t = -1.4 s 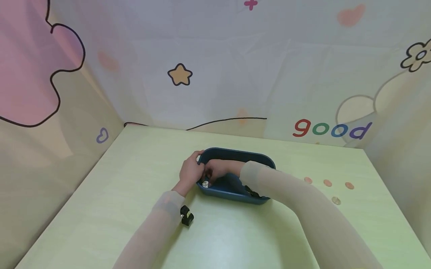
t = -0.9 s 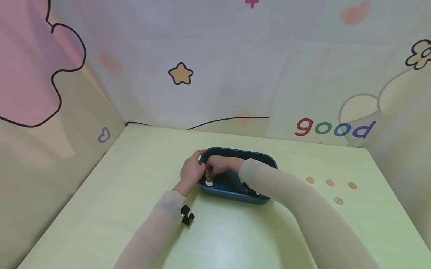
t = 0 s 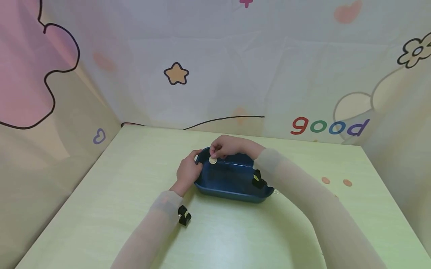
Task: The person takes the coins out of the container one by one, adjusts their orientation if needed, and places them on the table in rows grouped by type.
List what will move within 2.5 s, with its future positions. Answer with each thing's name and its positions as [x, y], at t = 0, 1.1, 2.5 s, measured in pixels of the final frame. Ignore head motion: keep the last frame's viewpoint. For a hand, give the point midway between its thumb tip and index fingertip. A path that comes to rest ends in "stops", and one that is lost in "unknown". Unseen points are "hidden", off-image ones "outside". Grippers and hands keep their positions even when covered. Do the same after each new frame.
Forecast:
small silver coin: [213, 160] [268, 160] [296, 179]
right hand: [215, 157] [267, 157] [293, 173]

